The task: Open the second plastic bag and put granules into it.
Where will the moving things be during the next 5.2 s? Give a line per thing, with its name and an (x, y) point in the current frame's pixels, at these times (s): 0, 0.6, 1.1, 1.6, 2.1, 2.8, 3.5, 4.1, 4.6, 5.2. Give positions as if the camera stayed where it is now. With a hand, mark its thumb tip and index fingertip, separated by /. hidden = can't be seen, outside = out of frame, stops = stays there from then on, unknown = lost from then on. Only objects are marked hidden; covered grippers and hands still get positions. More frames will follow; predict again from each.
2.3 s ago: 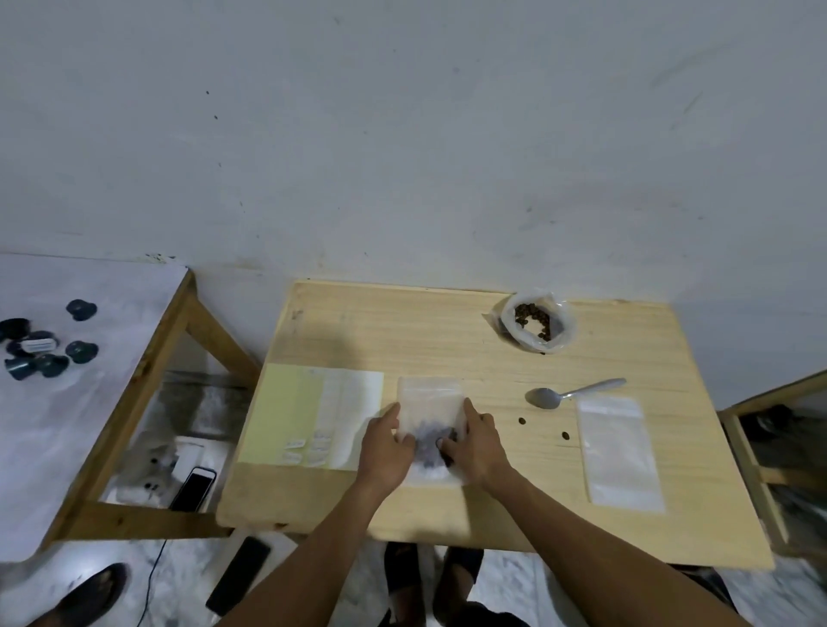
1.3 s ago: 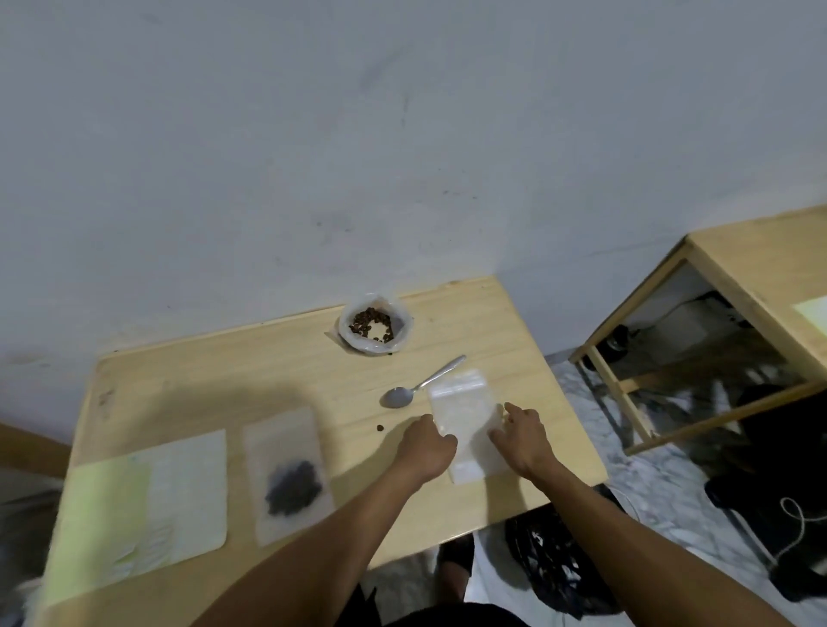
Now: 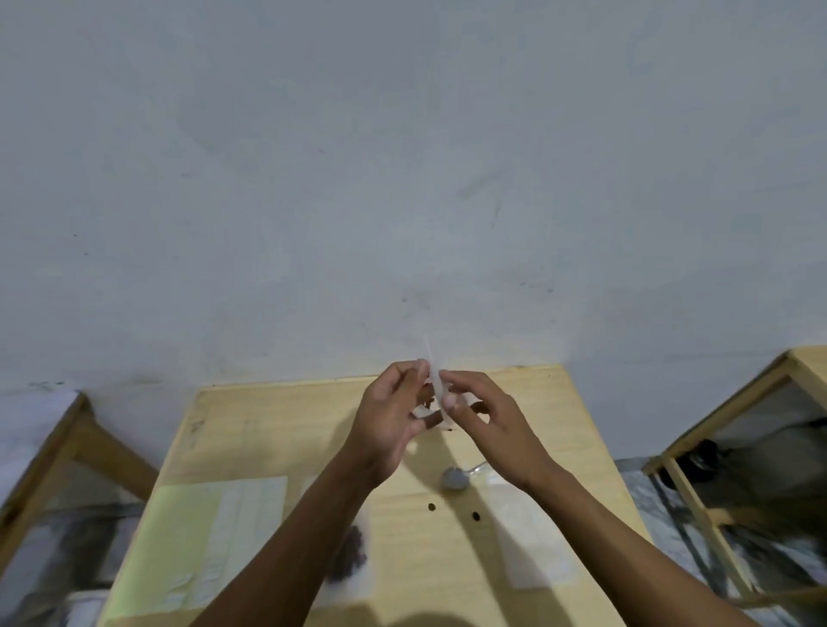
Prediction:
translucent zip bag: (434, 381) (438, 377) (435, 399) (439, 393) (441, 408) (448, 416) (419, 450) (387, 444) (394, 444) (398, 429)
metal spoon: (470, 472) (470, 472) (470, 472) (470, 472) (470, 472) (470, 472) (470, 472) (475, 470) (464, 474) (489, 399)
left hand: (424, 367)/(434, 375) (434, 378)/(434, 388) (433, 393)/(440, 396) (430, 410)/(441, 417) (431, 418)/(429, 369) (465, 436)/(441, 386) (418, 480)/(397, 422) (388, 470)/(369, 435) (396, 459)/(372, 430) (405, 444)/(383, 415)
right hand: (449, 395)/(437, 373) (446, 376)/(427, 383) (448, 395)/(441, 408) (455, 403)/(456, 419) (461, 401)/(468, 414) (481, 393)/(474, 398) (455, 433)/(449, 438) (504, 456)/(499, 455) (490, 480)/(483, 465) (520, 402)/(499, 398)

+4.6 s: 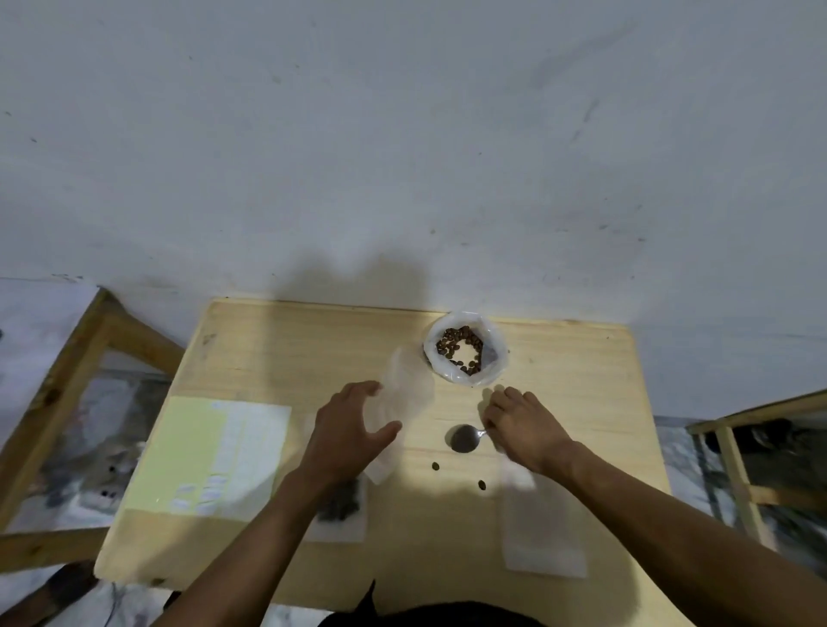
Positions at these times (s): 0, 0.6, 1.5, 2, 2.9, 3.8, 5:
translucent zip bag: (397, 407) (403, 391) (441, 399) (445, 380) (417, 367) (446, 381) (434, 377)
metal spoon: (478, 433) (523, 362) (506, 326) (492, 348) (495, 335) (491, 321) (493, 334)
left hand: (398, 420)/(377, 381) (410, 407)/(392, 367) (434, 411)/(439, 372) (432, 395)/(436, 357) (415, 385)/(405, 342) (442, 399)/(445, 362) (421, 400)/(421, 362)
right hand: (506, 448)/(501, 431) (561, 376)/(536, 364) (529, 335)/(528, 321) (505, 357)/(496, 352) (544, 330)/(527, 324) (517, 341)/(511, 327) (542, 347)/(527, 339)

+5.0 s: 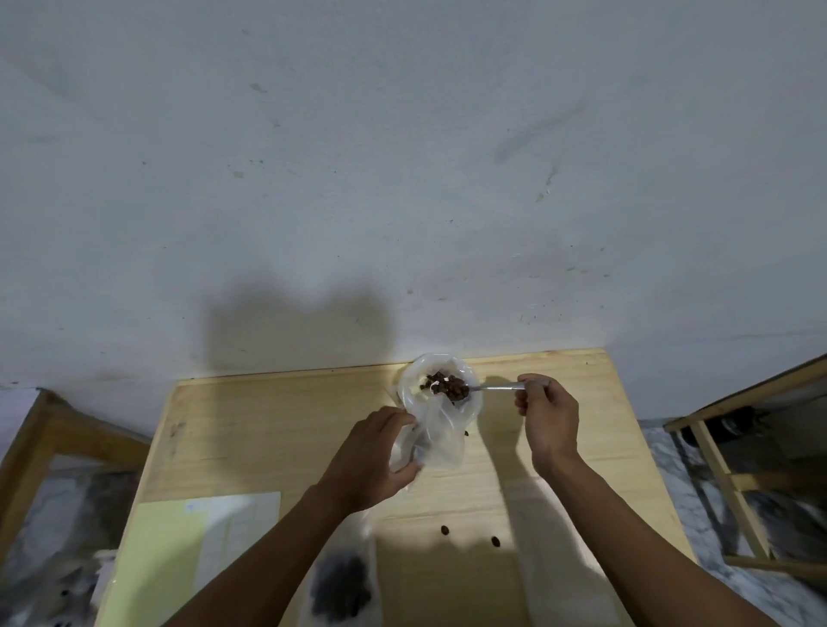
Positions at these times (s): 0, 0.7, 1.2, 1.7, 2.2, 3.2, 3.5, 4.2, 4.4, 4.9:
translucent zip bag: (430, 437) (406, 437) (381, 458) (401, 479) (429, 456) (430, 452) (425, 455) (428, 464) (426, 462) (410, 479)
metal spoon: (487, 388) (464, 406) (513, 455) (506, 504) stops
left hand: (421, 464)/(414, 422) (403, 455)/(388, 418) (387, 479)/(359, 441) (409, 499)/(383, 457) (427, 447)/(407, 415) (387, 422)/(383, 429) (406, 420)/(402, 424) (418, 419)/(411, 431) (407, 423)/(402, 436) (375, 424)/(374, 436)
right hand: (532, 389)/(517, 382) (495, 391)/(481, 393) (571, 438)/(553, 437) (562, 478)/(567, 467) (454, 427)/(454, 433) (466, 419)/(471, 433) (447, 420)/(447, 374) (426, 423)/(433, 424) (431, 421)/(434, 423) (443, 425)/(461, 431)

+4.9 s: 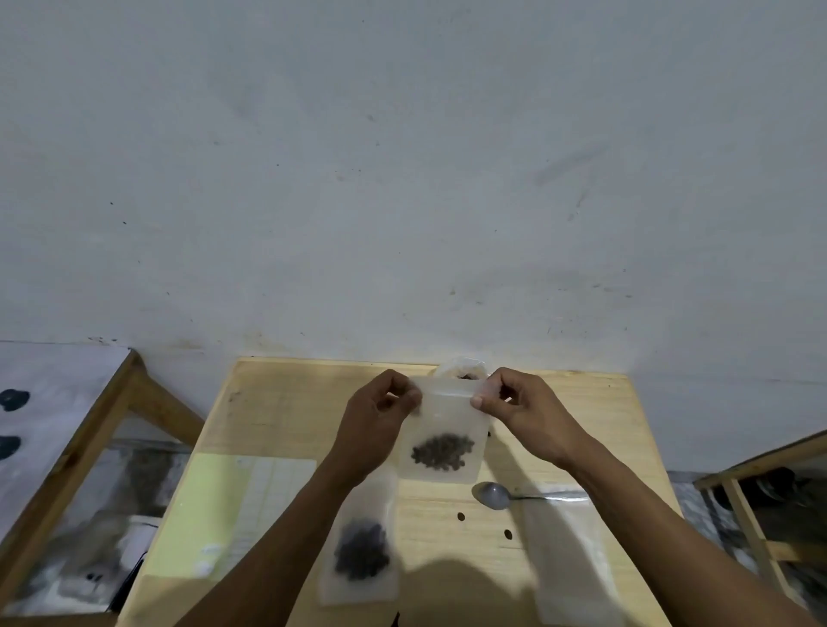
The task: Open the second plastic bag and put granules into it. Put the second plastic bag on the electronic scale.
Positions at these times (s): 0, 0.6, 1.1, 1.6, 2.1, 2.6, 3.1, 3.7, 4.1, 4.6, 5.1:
translucent zip bag: (443, 430) (393, 476) (358, 538) (349, 542) (359, 538) stops
translucent zip bag: (570, 556) (570, 556) (570, 556) (570, 556) (570, 556) (571, 552) (620, 481) (501, 405) (472, 387) (462, 389) (450, 387)
left hand: (415, 392)/(413, 402) (366, 472)/(361, 451) (353, 535)/(327, 487) (337, 531)/(324, 484) (517, 548)/(509, 529) (567, 560)/(550, 529) (574, 480)/(581, 474) (501, 376)/(506, 381) (475, 373)/(479, 379) (461, 378)/(462, 377) (454, 375)/(456, 376)
right hand: (473, 400)/(487, 407) (416, 461)/(420, 420) (372, 551)/(398, 494) (376, 549)/(405, 509) (576, 555)/(597, 530) (597, 548)/(610, 544) (668, 482)/(657, 471) (519, 409)/(506, 402) (482, 386)/(479, 379) (469, 387)/(463, 382) (464, 390)/(458, 397)

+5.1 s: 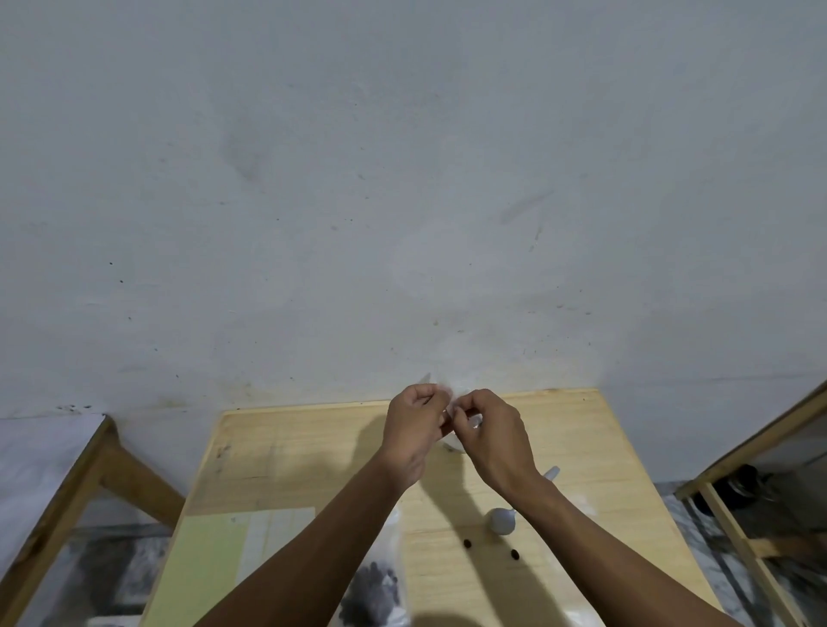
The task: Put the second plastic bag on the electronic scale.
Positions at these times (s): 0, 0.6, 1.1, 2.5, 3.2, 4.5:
translucent zip bag: (447, 407) (453, 412) (448, 420) (420, 447) (416, 461) (455, 462)
metal spoon: (518, 505) (518, 505) (518, 505) (513, 510) (497, 479) (490, 388)
left hand: (449, 395)/(451, 397) (433, 433)/(437, 442) (442, 434)/(432, 404) (418, 472)/(395, 442) (416, 480)/(395, 449) (447, 480)/(441, 451)
right hand: (459, 409)/(455, 416) (482, 399)/(484, 410) (480, 407)/(482, 416) (528, 496)/(519, 492) (516, 474)/(509, 479) (504, 392)/(497, 386)

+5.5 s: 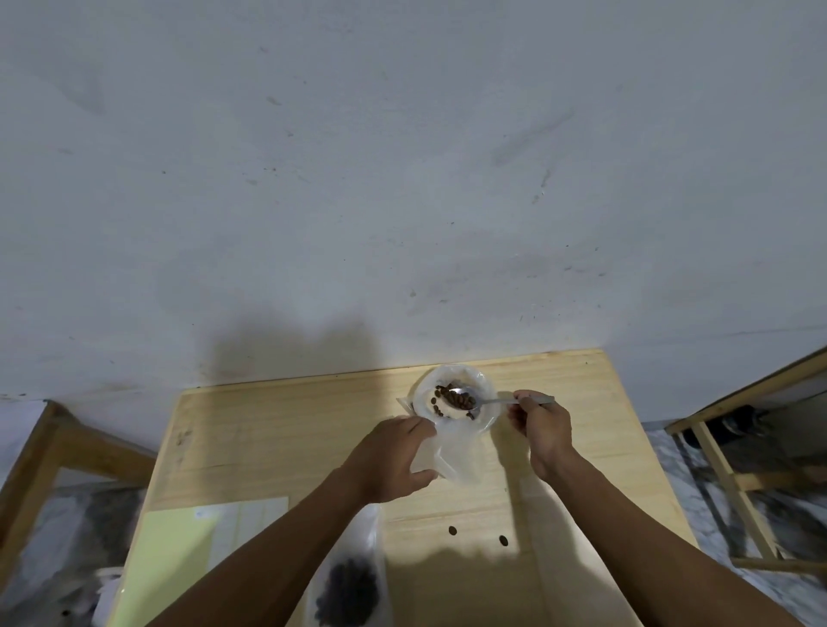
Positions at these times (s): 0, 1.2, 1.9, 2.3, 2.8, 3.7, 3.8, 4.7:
translucent zip bag: (448, 452) (423, 419) (452, 428) (456, 443) (459, 434) (415, 415) (413, 416) (353, 465)
metal spoon: (492, 401) (504, 389) (502, 398) (497, 390) (495, 408) (484, 393) (474, 401) (490, 479)
left hand: (439, 471)/(432, 431) (416, 443)/(400, 411) (437, 444)/(433, 409) (440, 463)/(437, 422) (444, 456)/(439, 419) (413, 443)/(393, 407) (415, 449)/(394, 410) (360, 493)/(329, 457)
right hand: (522, 403)/(512, 399) (527, 388)/(523, 385) (519, 414)/(505, 402) (519, 408)/(508, 395) (500, 413)/(489, 411) (535, 368)/(507, 384) (515, 378)/(490, 393) (535, 462)/(524, 476)

